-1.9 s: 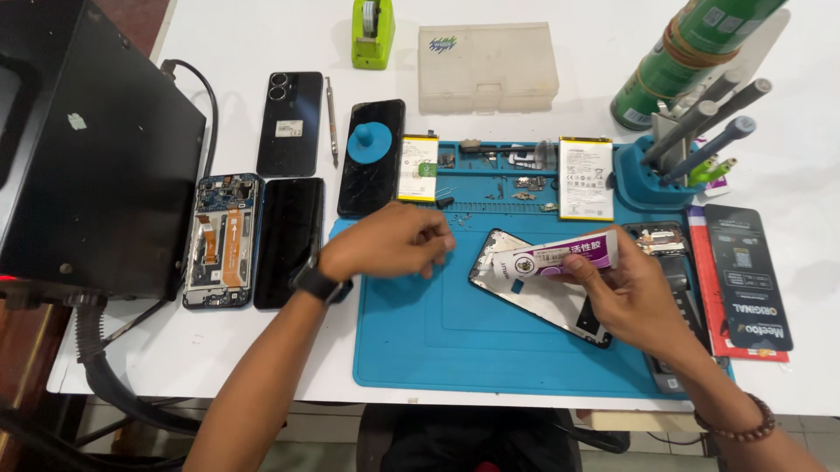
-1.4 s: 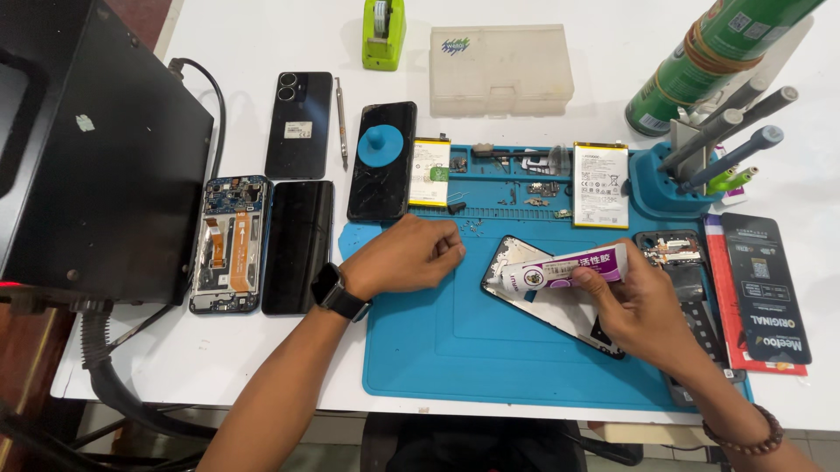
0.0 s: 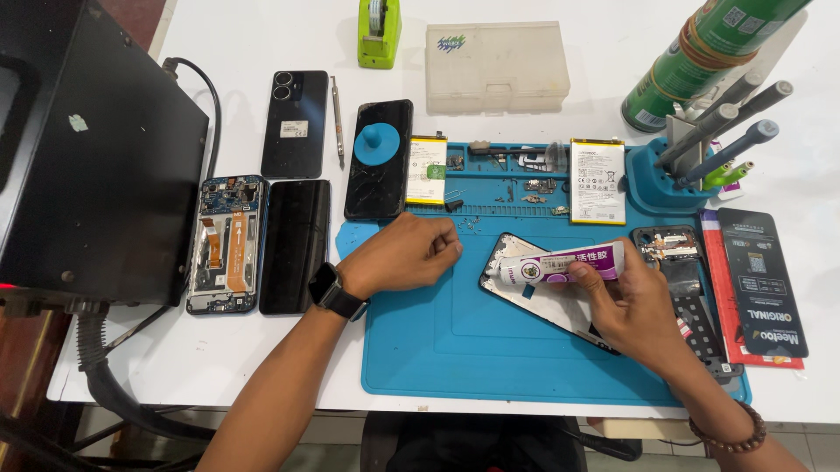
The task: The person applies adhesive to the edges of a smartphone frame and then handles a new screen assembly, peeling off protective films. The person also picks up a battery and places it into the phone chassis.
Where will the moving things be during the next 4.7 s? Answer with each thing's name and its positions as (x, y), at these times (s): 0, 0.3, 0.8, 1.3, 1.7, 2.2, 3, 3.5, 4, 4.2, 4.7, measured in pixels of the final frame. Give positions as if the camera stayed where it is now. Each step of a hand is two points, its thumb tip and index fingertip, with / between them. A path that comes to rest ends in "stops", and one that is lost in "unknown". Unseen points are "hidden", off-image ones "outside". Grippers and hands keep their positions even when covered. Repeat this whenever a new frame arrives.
white and purple glue tube: (560, 266) (563, 265) (564, 264) (566, 263) (568, 261) (569, 259) (572, 255) (576, 253) stops
right hand: (573, 269)/(581, 261) (574, 269)/(580, 258) (578, 268)/(581, 255) (579, 264)/(581, 249) (581, 262)/(583, 252) (582, 260)/(586, 253) (587, 255)/(591, 255) (588, 253)/(594, 253) (589, 248)/(595, 251) stops

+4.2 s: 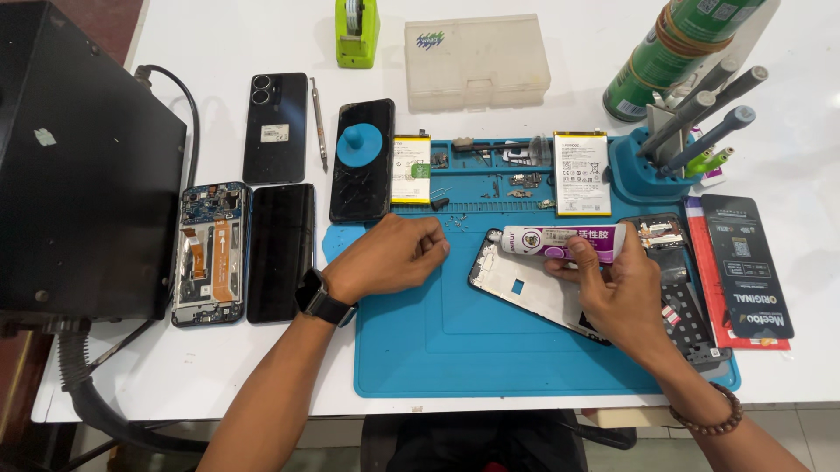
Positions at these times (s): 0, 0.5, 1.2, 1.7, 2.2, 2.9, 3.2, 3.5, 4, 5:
white and purple glue tube: (560, 243) (563, 241) (565, 240) (568, 240) (602, 238) (533, 222) (439, 193) (407, 196) (455, 195) (470, 210)
small black glue cap: (440, 203) (440, 203) (440, 203) (440, 203) (440, 203) (435, 205) (434, 206) (432, 207) (525, 161) (535, 186)
left hand: (446, 247)/(437, 254) (446, 247)/(437, 254) (446, 247)/(437, 256) (447, 247)/(437, 254) (446, 250)/(438, 257) (533, 191)/(554, 191) (442, 166)/(463, 164) (421, 181)/(433, 181) (470, 187)/(481, 198) (500, 222)/(498, 185)
right hand: (573, 239)/(580, 242) (575, 238)/(581, 237) (576, 238)/(584, 233) (578, 237)/(585, 236) (611, 237)/(621, 235) (546, 319)/(565, 276) (489, 228)/(485, 218) (444, 213)/(435, 201) (535, 172)/(524, 161) (552, 185)/(542, 188)

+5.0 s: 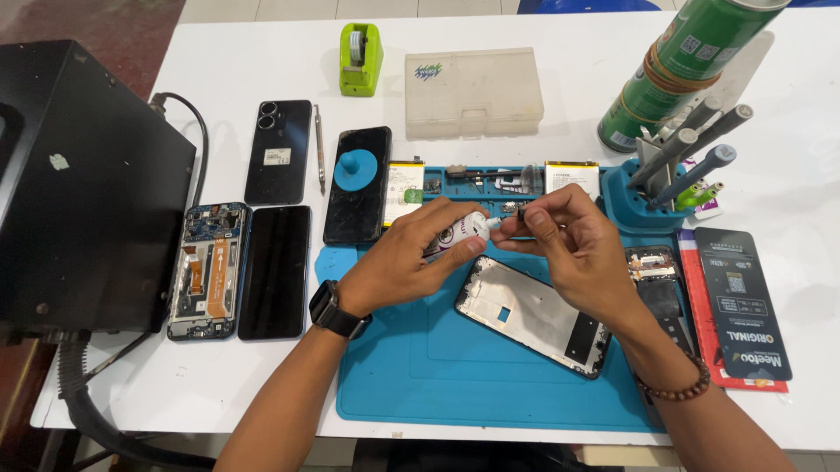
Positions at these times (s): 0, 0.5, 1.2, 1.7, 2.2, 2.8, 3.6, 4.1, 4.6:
white and purple glue tube: (454, 236) (454, 238) (459, 233) (452, 238) (449, 239) (454, 239) (453, 242) (473, 244) (510, 241)
small black glue cap: (522, 214) (521, 216) (525, 217) (521, 220) (519, 222) (522, 225) (521, 228) (528, 235) (535, 228)
left hand: (482, 249)/(484, 213) (483, 249)/(485, 213) (487, 246)/(487, 216) (479, 251)/(481, 219) (477, 254)/(480, 224) (480, 255)/(482, 222) (482, 258)/(482, 226) (499, 268)/(492, 220) (522, 255)/(530, 209)
right hand: (535, 214)/(527, 217) (535, 216)/(527, 220) (538, 218)/(530, 222) (534, 218)/(529, 222) (532, 220)/(527, 225) (535, 222)/(528, 227) (532, 226)/(527, 231) (518, 237)/(521, 238) (536, 208)/(536, 235)

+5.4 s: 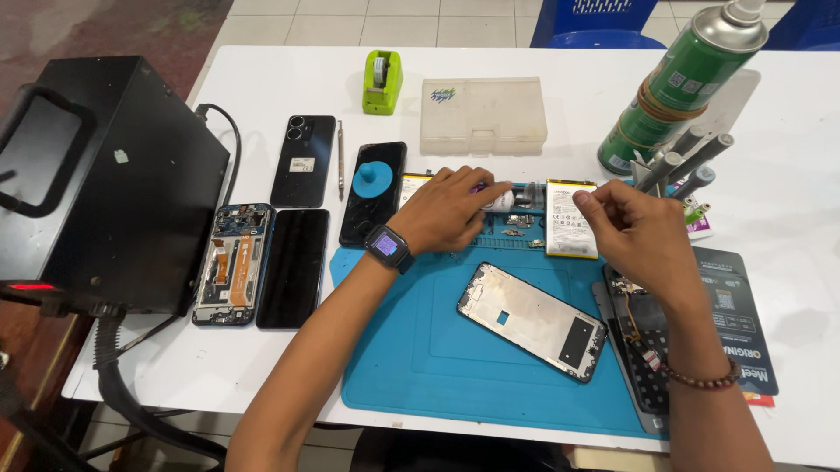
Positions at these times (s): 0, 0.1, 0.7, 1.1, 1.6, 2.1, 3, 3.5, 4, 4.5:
black phone frame with silver plate: (533, 321) (533, 321) (533, 321) (533, 321) (540, 280) (532, 251) (558, 248) (545, 249) stops
left hand: (476, 218)/(509, 184) (476, 219)/(508, 185) (468, 278)/(468, 249) (468, 289)/(464, 253) (453, 293)/(450, 257) (472, 309)/(488, 299) (517, 234)/(514, 221) (533, 272)/(528, 242) (531, 275)/(527, 247) (532, 277)/(530, 249)
right hand: (579, 199)/(586, 208) (576, 208)/(582, 216) (615, 254)/(620, 250) (627, 328)/(628, 313) (643, 281)/(648, 264) (603, 176)/(586, 176) (561, 226)/(562, 188) (545, 241)/(549, 207) (537, 252)/(548, 209) (536, 253)/(549, 213)

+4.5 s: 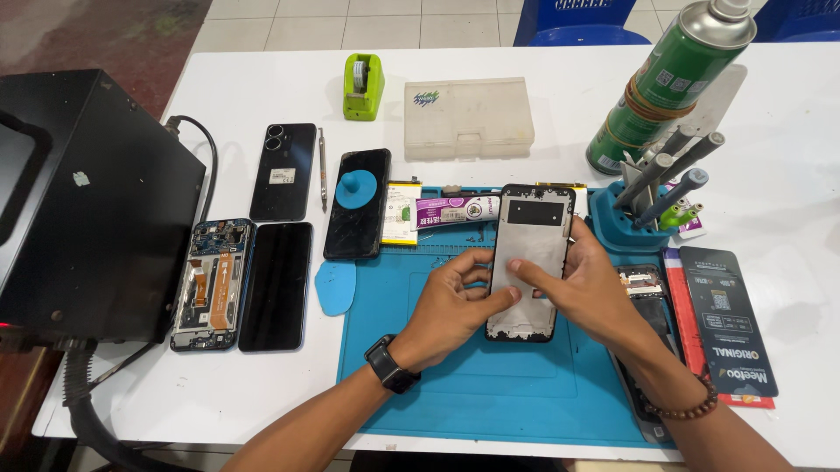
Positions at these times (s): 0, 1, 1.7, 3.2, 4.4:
right hand: (519, 267)/(531, 225) (524, 268)/(535, 223) (525, 267)/(532, 221) (522, 270)/(533, 224) (536, 280)/(534, 223)

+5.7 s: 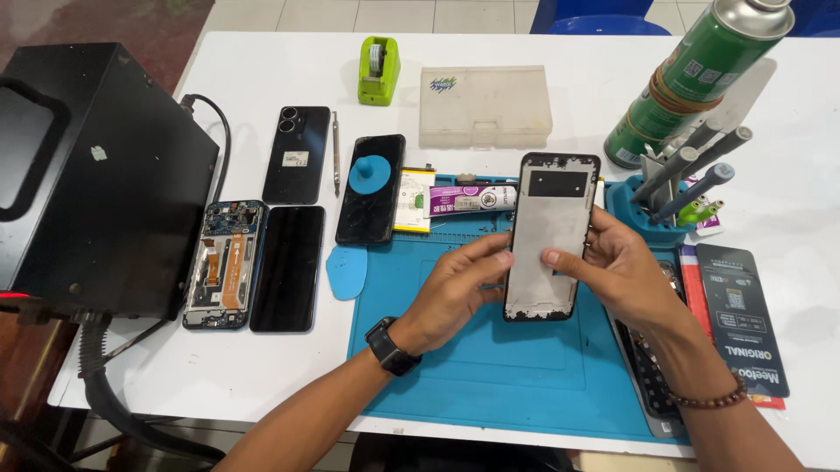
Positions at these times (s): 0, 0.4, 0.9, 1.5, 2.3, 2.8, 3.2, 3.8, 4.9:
black phone frame with silver plate: (550, 237) (555, 235) (561, 230) (551, 237) (542, 237) (539, 238) (538, 237) (558, 229) (553, 258)
left hand: (504, 257)/(529, 236) (489, 245)/(514, 247) (502, 260)/(517, 252) (504, 264)/(515, 255) (522, 278)/(524, 258) (521, 274)/(510, 252) (532, 269)/(512, 242) (547, 253)/(545, 232) (542, 280)/(545, 258)
right hand: (549, 258)/(545, 213) (557, 251)/(549, 211) (566, 242)/(558, 210) (558, 247)/(545, 211) (546, 251)/(545, 204) (544, 254)/(544, 205) (542, 254)/(543, 202) (571, 235)/(561, 199) (571, 238)/(559, 214)

